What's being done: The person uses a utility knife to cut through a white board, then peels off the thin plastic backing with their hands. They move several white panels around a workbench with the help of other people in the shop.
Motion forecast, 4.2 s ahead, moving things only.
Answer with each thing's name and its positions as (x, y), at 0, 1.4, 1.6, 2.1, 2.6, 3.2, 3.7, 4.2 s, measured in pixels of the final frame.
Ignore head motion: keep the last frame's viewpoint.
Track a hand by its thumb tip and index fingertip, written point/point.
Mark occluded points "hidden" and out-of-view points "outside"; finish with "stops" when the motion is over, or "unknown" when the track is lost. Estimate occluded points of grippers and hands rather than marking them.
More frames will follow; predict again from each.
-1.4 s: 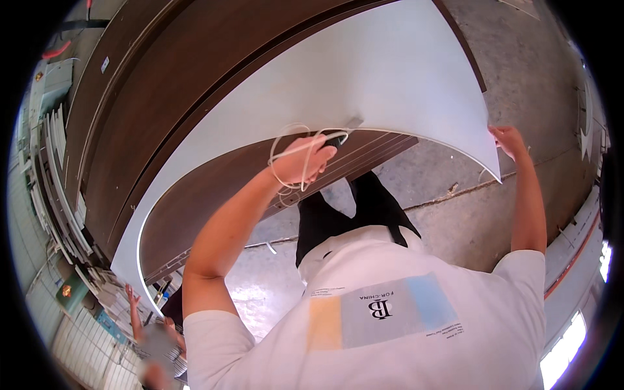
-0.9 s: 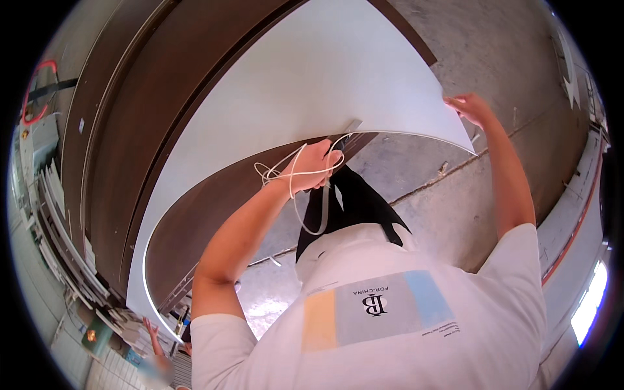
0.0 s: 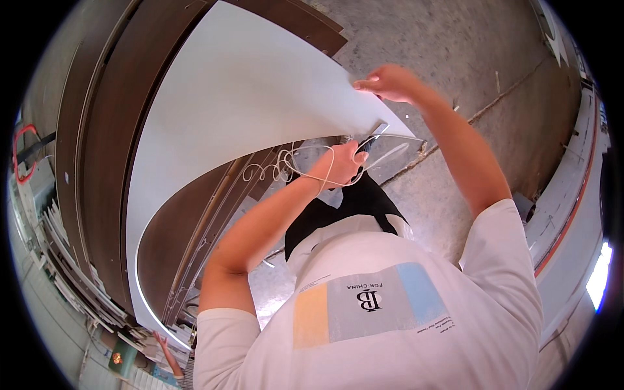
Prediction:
utility knife: (369, 141) hidden hidden (386, 151) (382, 147) (419, 146) (417, 151) (415, 151)
curly white plastic strip: (302, 166) (364, 151) (400, 124) (406, 22) stops
left hand: (364, 155)/(353, 163) (404, 181)/(400, 176) (403, 189)/(401, 183) (399, 144)/(397, 146) (398, 132)/(399, 135) (431, 153)/(427, 156) (426, 155)/(427, 162) (424, 153)/(425, 158)
right hand: (354, 86)/(368, 92) (419, 178)/(413, 175) (444, 138)/(442, 134) (420, 123)/(397, 102) (408, 131)/(390, 129) (350, 106)/(356, 106) (349, 110)/(354, 113) (349, 112)/(356, 114)

